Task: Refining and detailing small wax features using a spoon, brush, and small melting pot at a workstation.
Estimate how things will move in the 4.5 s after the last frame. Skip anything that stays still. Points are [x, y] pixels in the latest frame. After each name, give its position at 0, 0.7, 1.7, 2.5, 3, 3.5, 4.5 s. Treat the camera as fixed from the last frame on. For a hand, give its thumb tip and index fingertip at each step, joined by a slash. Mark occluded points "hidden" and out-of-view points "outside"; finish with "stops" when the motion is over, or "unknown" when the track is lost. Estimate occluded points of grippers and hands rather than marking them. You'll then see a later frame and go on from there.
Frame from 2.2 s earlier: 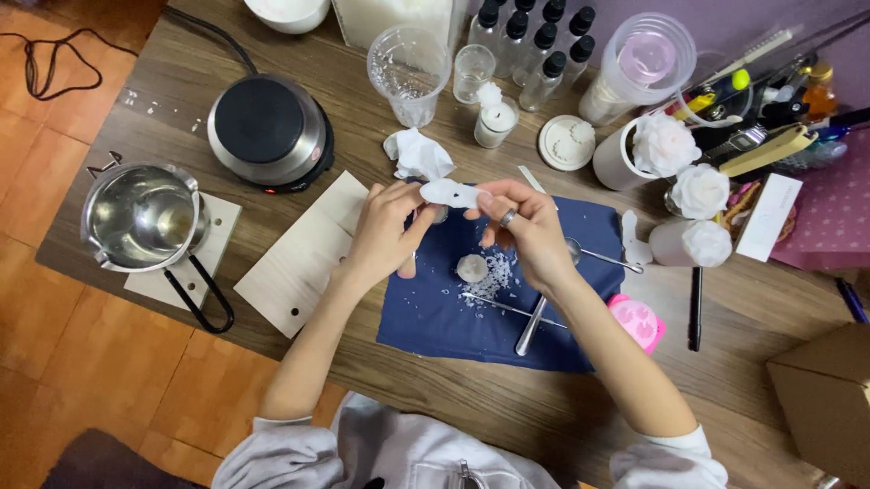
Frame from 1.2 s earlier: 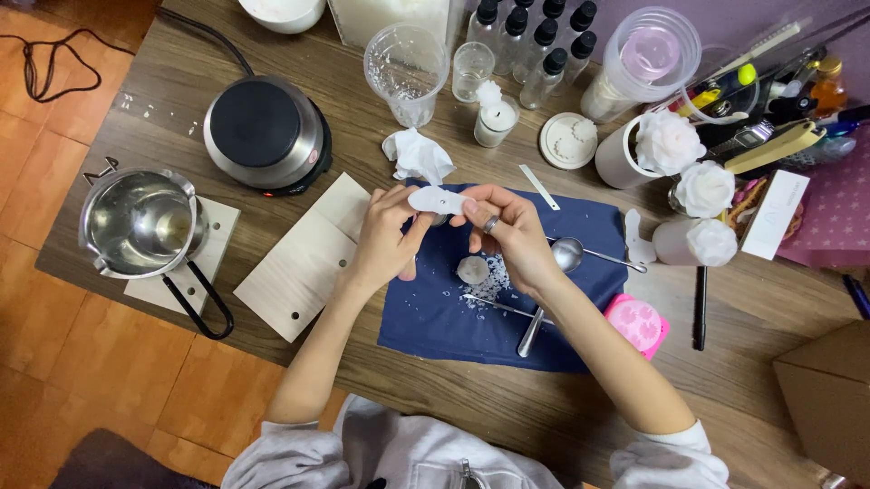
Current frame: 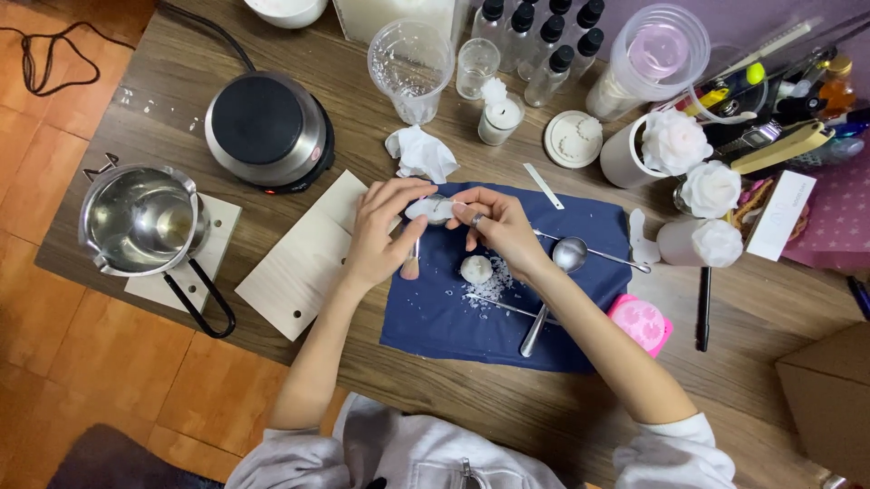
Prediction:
left hand: [422, 217]/[437, 189] [428, 217]/[441, 192] [439, 215]/[450, 208] [455, 230]/[449, 189] [449, 235]/[442, 186] [449, 239]/[439, 186] [390, 203]/[384, 197]
right hand: [456, 207]/[446, 205] [460, 205]/[454, 199] [462, 203]/[455, 198] [703, 312]/[695, 312] [693, 382]/[685, 377] [700, 414]/[691, 408] [580, 167]/[578, 132]

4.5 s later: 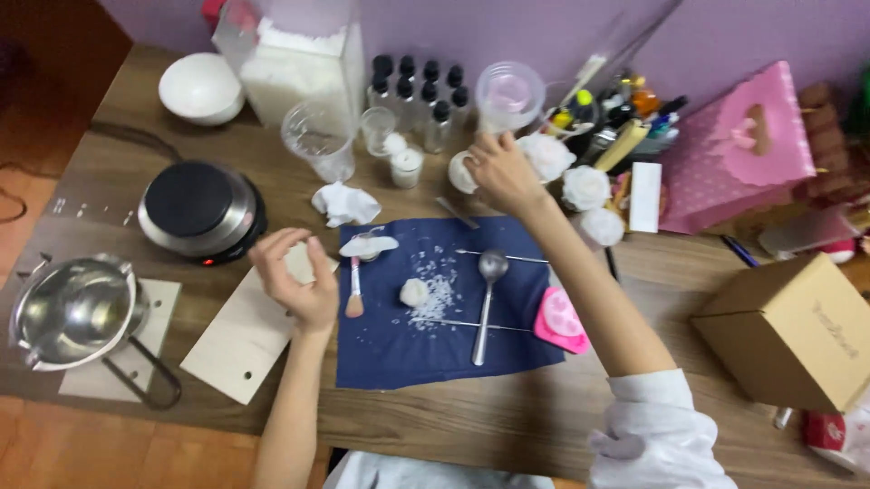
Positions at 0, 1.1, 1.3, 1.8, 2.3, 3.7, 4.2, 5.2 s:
small white wax flower: hidden hidden hidden [472, 259] [498, 283] [466, 286] [428, 276] [394, 298]
black craft knife with orange end: [612, 264] [612, 264] [612, 264] [612, 264] [612, 264] [612, 264] [612, 264] [650, 293]
small dark knife cap: [628, 318] [628, 318] [628, 318] [628, 318] [628, 318] [628, 318] [628, 318] [661, 348]
left hand: [309, 235]/[303, 231] [348, 250]/[357, 247] [306, 239]/[299, 235] [241, 257]/[109, 268] [235, 260]/[108, 263] [461, 290]/[472, 276] [430, 276]/[433, 266] [428, 286]/[429, 286]
right hand: [481, 192]/[470, 164] [469, 202]/[463, 179] [436, 221]/[439, 199] [470, 285]/[469, 256] [496, 310]/[496, 281] [465, 306]/[462, 267] [660, 113]/[668, 92] [655, 318]/[660, 318]

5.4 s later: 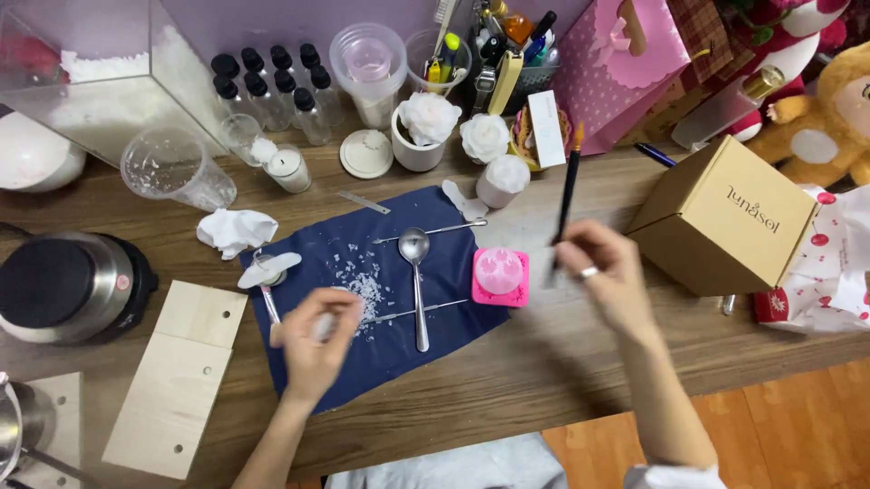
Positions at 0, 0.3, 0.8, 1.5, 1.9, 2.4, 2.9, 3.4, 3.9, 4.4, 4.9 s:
small white wax flower: [324, 326] [333, 322] [283, 334] [287, 343] hidden hidden hidden [167, 390] [149, 397] [139, 381] [127, 376]
black craft knife with orange end: [565, 204] [440, 288] [363, 322] [382, 302] [391, 291] [159, 295] [158, 292] [147, 294] [139, 292] stops
small dark knife cap: [552, 276] [349, 272] [296, 316] [320, 321] [215, 335] [195, 348] [178, 356] [188, 353] stops
left hand: [362, 307]/[363, 301] [366, 301]/[372, 295] [316, 314]/[320, 313] [325, 317]/[327, 310] [219, 340]/[213, 341] [196, 353]/[196, 348] [175, 361]/[171, 360] [175, 360]/[156, 353] [160, 369]/[131, 361] [155, 373]/[132, 353] [144, 369]/[110, 356]
right hand: [550, 247]/[551, 243] [384, 298]/[396, 296] [344, 315]/[335, 322] [356, 312]/[340, 300] [381, 313]/[334, 304] [160, 342]/[99, 303] [134, 318]/[152, 303] [129, 315]/[156, 314] [123, 310]/[151, 301] stops

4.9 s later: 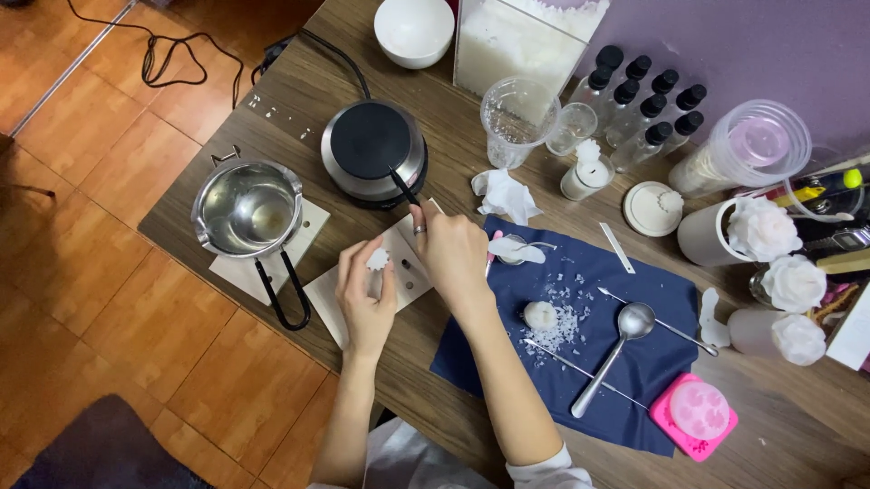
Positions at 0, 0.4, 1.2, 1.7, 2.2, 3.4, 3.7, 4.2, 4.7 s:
small white wax flower: [378, 259] [385, 259] [386, 265] [386, 267] [384, 267] [521, 305] [597, 296] [569, 304] [563, 299]
black craft knife with orange end: [405, 189] [405, 189] [405, 191] [406, 189] [407, 190] [695, 355] [735, 351] [634, 342] [607, 350]
left hand: [387, 262]/[382, 237] [402, 264]/[379, 241] [406, 269]/[380, 252] [406, 271]/[378, 251] [399, 264]/[389, 252] [514, 291]/[526, 286] [583, 296]/[608, 274] [558, 306]/[590, 289] [551, 301]/[573, 276]
right hand: [413, 211]/[423, 212] [414, 212]/[422, 212] [417, 220]/[418, 208] [417, 217]/[420, 204] [417, 213]/[423, 205] [699, 373]/[697, 335] [724, 365]/[714, 335] [651, 370]/[650, 346] [614, 369]/[614, 340]

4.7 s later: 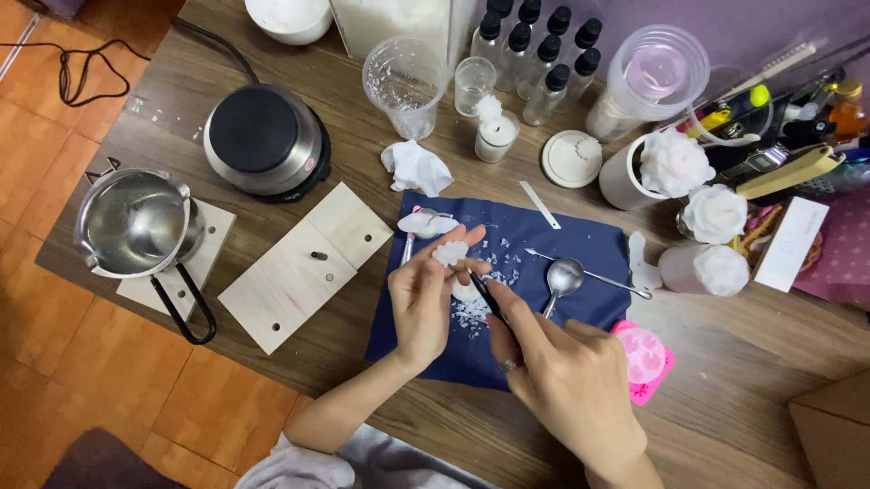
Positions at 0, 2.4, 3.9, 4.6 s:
small white wax flower: [450, 254] [442, 288] [418, 296] [423, 294]
black craft knife with orange end: [488, 299] hidden [306, 159] [313, 160]
left hand: [433, 258]/[462, 229] [426, 293]/[458, 279] [395, 304]/[433, 282] [401, 305]/[434, 280]
right hand: [498, 317]/[493, 287] [462, 187]/[431, 145] [362, 174]/[341, 178] [368, 177]/[350, 183]

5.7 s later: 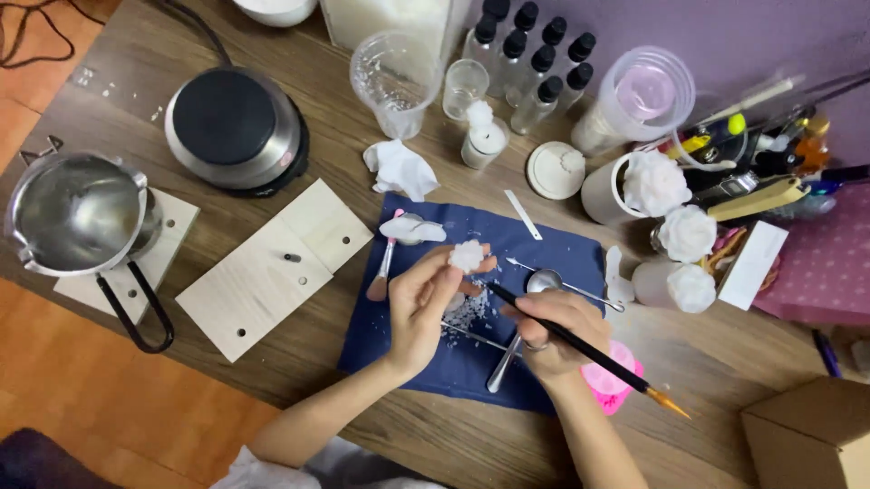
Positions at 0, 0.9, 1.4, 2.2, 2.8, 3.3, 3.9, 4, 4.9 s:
small white wax flower: [466, 255] [467, 264] [467, 266] [467, 268] [466, 268] [467, 267] [428, 254] [403, 262] [225, 285]
black craft knife with orange end: [585, 346] [545, 357] [541, 355] [540, 358] [535, 358] [536, 359] [573, 408] [553, 381] [258, 205]
left hand: [457, 267]/[479, 250] [459, 275]/[476, 252] [460, 277]/[477, 255] [459, 278]/[476, 258] [458, 279]/[475, 259] [460, 279]/[475, 264] [417, 263]/[437, 249] [390, 269]/[410, 253] [209, 293]/[234, 275]
right hand: [512, 334]/[517, 305] [505, 316]/[509, 318] [497, 311]/[508, 320] [497, 315]/[505, 320] [495, 313]/[503, 319] [496, 311]/[502, 318] [518, 351]/[515, 341] [515, 353]/[505, 337] [259, 215]/[235, 193]

